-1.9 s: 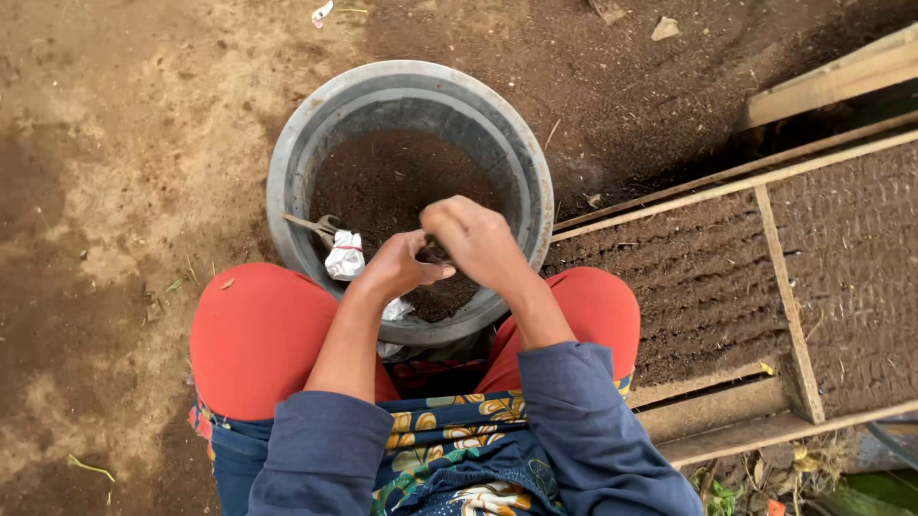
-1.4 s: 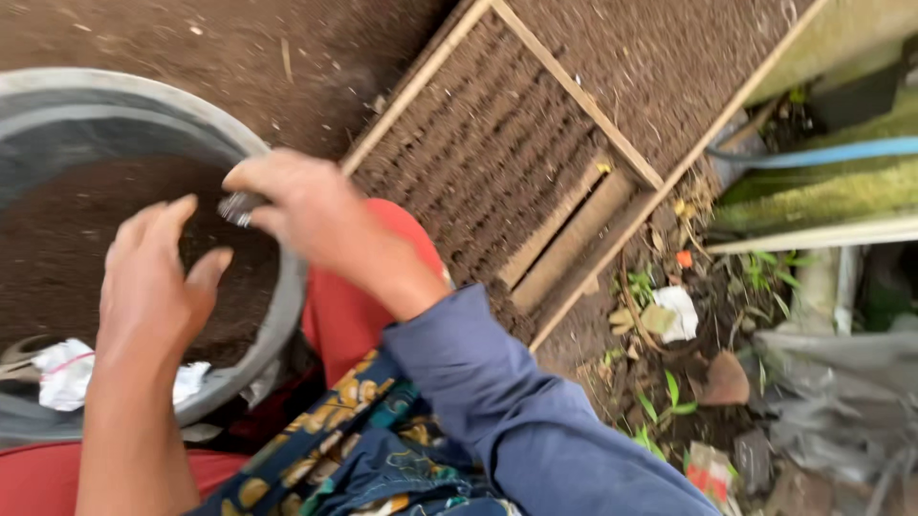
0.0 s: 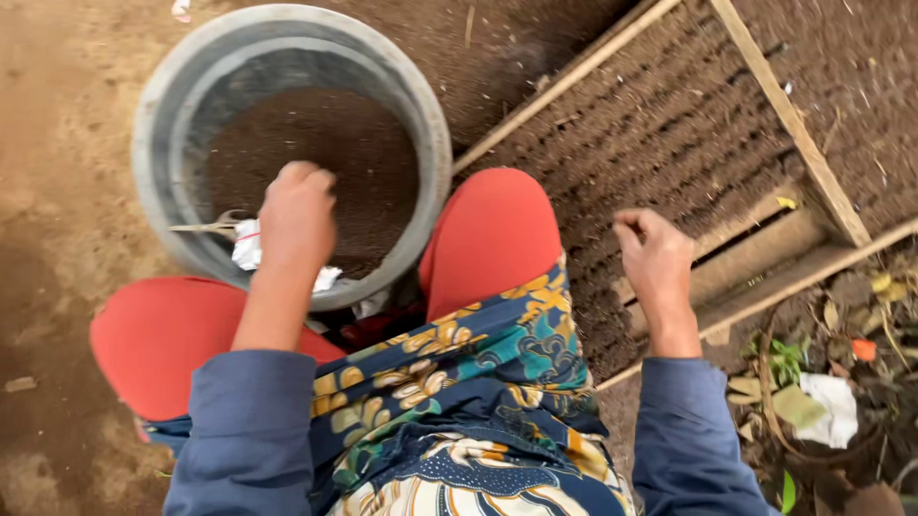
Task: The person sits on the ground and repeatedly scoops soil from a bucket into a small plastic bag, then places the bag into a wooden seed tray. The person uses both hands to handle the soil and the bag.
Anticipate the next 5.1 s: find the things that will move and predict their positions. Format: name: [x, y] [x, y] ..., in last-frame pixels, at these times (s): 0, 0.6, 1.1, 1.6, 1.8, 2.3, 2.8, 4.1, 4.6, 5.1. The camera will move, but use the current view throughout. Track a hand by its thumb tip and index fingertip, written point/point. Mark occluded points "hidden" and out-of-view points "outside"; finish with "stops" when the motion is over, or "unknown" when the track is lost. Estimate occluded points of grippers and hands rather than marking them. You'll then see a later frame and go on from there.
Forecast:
small clear plastic bag: hidden [286, 234] [297, 242] [269, 252] [262, 240] [276, 229] [280, 240] [314, 203] [317, 191] [345, 199]
left hand: [337, 209]/[338, 195] [280, 226]/[282, 224] [274, 222]/[286, 229] [256, 244]/[267, 252] [242, 202]/[254, 210] [275, 225]/[279, 243] [254, 223]/[272, 225] [308, 207]/[305, 171] [336, 208]/[333, 195] [365, 215]/[356, 202]
right hand: [612, 229]/[616, 216] [273, 221]/[279, 192] [281, 218]/[291, 215] [253, 268]/[266, 254] [260, 227]/[269, 224] [268, 236]/[279, 231] [336, 222]/[353, 196] [330, 207]/[314, 195] [345, 238]/[358, 215] [250, 137]/[267, 173]

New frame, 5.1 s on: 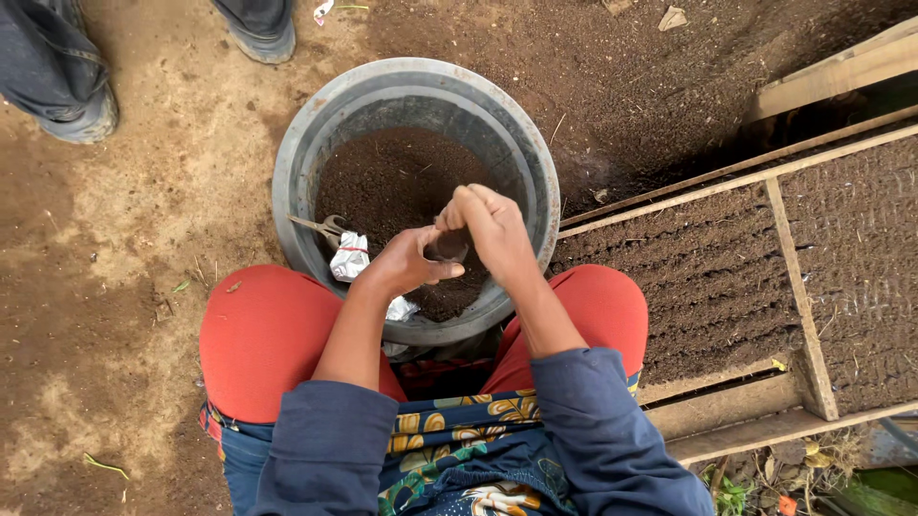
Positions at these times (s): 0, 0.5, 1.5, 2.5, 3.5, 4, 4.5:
small clear plastic bag: [448, 247] [544, 238] hidden hidden hidden hidden hidden
small clear plastic bag: hidden hidden hidden [425, 283] [393, 280] [418, 267] [440, 262]
left hand: [466, 268]/[453, 251] [466, 255]/[463, 202] [649, 332]/[661, 316] [423, 269]/[414, 253] [381, 256]/[395, 256] [422, 265]/[415, 247] [426, 258]/[438, 229]
right hand: [454, 189]/[451, 222] [543, 251]/[550, 226] [621, 395]/[627, 390] [423, 263]/[429, 239] [399, 250]/[401, 236] [428, 196]/[416, 208] [455, 267]/[443, 255]

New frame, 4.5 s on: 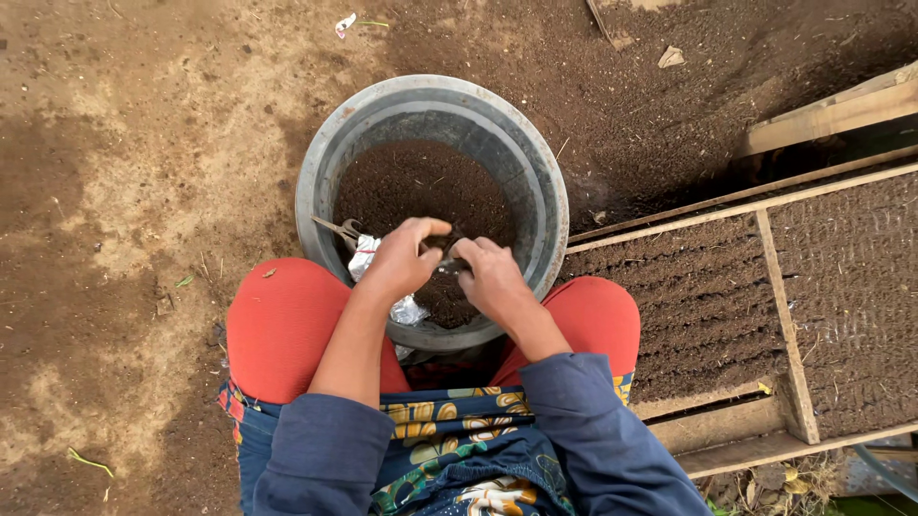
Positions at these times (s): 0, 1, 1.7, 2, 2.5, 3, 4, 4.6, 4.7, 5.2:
small clear plastic bag: [450, 264] [441, 256] [723, 343] [646, 430] hidden hidden hidden hidden hidden hidden
small clear plastic bag: hidden hidden hidden hidden hidden hidden [434, 275] [408, 267] [404, 280] [417, 263]
left hand: [437, 259]/[449, 232] [459, 277]/[455, 249] [636, 330]/[646, 310] [630, 453]/[640, 449] [665, 450]/[667, 440] [402, 290]/[384, 271] [430, 263]/[428, 255] [404, 258]/[393, 272] [382, 251]/[382, 264] [405, 247]/[419, 251]
right hand: [464, 269]/[453, 258] [442, 221]/[439, 227] [709, 356]/[717, 335] [645, 431]/[650, 419] [621, 409]/[612, 409] [600, 286]/[604, 278] [434, 254]/[438, 238] [407, 282]/[420, 278] [409, 246]/[414, 239] [441, 214]/[444, 211]

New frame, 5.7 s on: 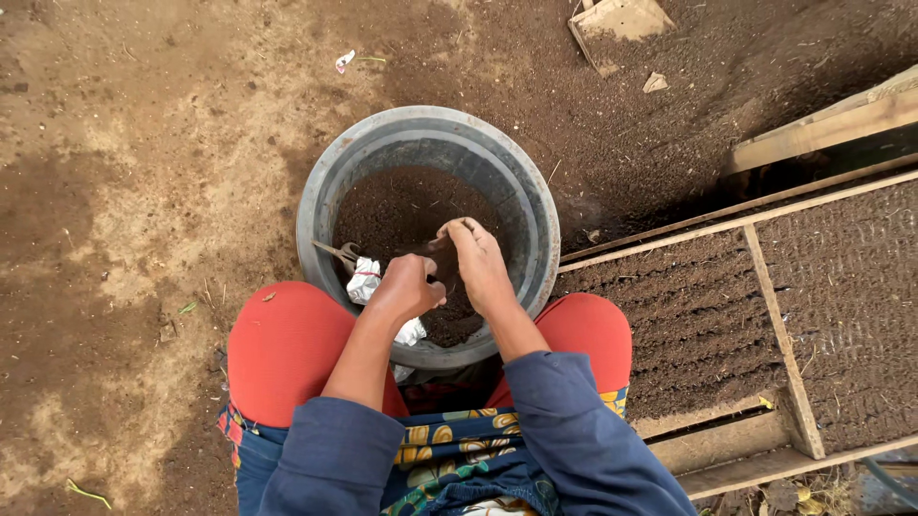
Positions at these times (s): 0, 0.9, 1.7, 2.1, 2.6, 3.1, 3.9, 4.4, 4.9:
small clear plastic bag: [433, 284] [442, 259] [539, 345] [574, 336] [682, 338] [643, 454] hidden hidden hidden
small clear plastic bag: hidden hidden hidden hidden hidden hidden [688, 398] [541, 302] [422, 272]
left hand: [436, 284]/[431, 267] [455, 277]/[452, 258] [550, 370]/[550, 343] [567, 348]/[566, 321] [379, 289]/[377, 277] [599, 307]/[599, 298] [690, 401]/[684, 385] [538, 298]/[537, 283] [418, 260]/[417, 268]
right hand: [451, 225]/[438, 234] [452, 285]/[458, 263] [595, 294]/[585, 320] [585, 346]/[586, 323] [673, 347]/[681, 326] [640, 466]/[646, 454] [619, 424]/[620, 430] [542, 289]/[546, 265] [415, 282]/[433, 277]

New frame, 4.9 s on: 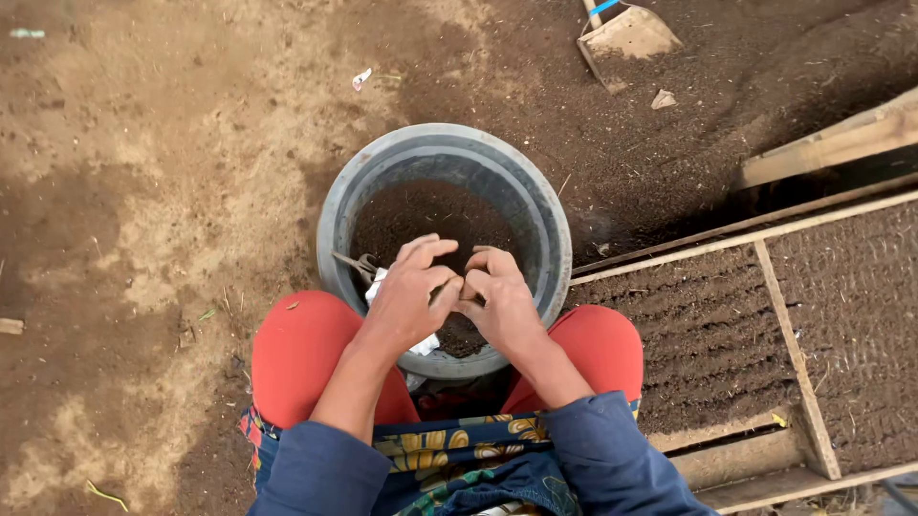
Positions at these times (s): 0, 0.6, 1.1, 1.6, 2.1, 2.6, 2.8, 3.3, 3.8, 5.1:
small clear plastic bag: [456, 294] [420, 304] [442, 287] [452, 278] [450, 286] [456, 288] [456, 285] [707, 353] hidden hidden
left hand: [454, 283]/[452, 290] [411, 282]/[421, 279] [444, 291]/[446, 290] [449, 288]/[448, 262] [468, 300]/[461, 278] [471, 308]/[460, 280] [471, 310]/[471, 282] [598, 322]/[611, 299] outside [416, 322]/[408, 302]
right hand: [449, 304]/[467, 299] [421, 280]/[426, 269] [455, 228]/[444, 239] [472, 288]/[460, 275] [462, 277]/[462, 275] [462, 240]/[466, 270] [451, 297]/[445, 265] [692, 363]/[702, 344] [656, 504]/[656, 490] [584, 336]/[564, 325]

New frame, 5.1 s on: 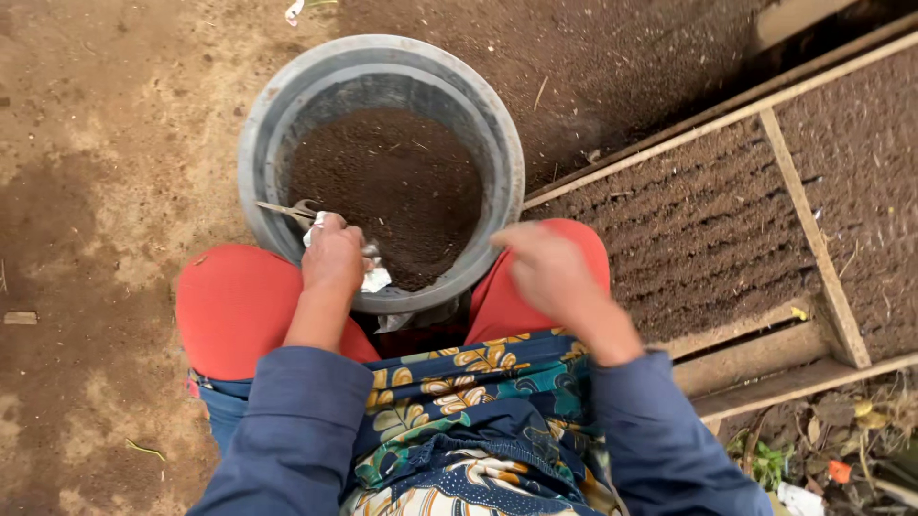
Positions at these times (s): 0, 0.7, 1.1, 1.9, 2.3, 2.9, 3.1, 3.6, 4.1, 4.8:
small clear plastic bag: hidden hidden hidden [388, 231] [393, 250] [368, 244] [381, 263] [407, 238] [404, 230] [404, 215]
white bag bundle with red rubber band: [316, 228] [313, 229] [309, 223] [328, 203] stops
loose stack of clear plastic bags: [373, 272] [349, 260] [319, 249] [221, 263] stops
left hand: [371, 269]/[360, 250] [347, 247]/[348, 254] [327, 240]/[335, 245] [383, 222]/[382, 215] [372, 216]/[378, 228] [350, 225]/[359, 235] [367, 229]/[380, 237] [405, 240]/[407, 240] [402, 233]/[410, 215] [420, 232]/[415, 225]
right hand: [523, 258]/[499, 250] [385, 285]/[398, 292] [350, 195]/[363, 198] [376, 215]/[382, 197] [381, 221]/[383, 218] [377, 225]/[377, 202] [394, 248]/[403, 223] [405, 158]/[397, 170] [412, 226]/[399, 225] [398, 257]/[410, 236]

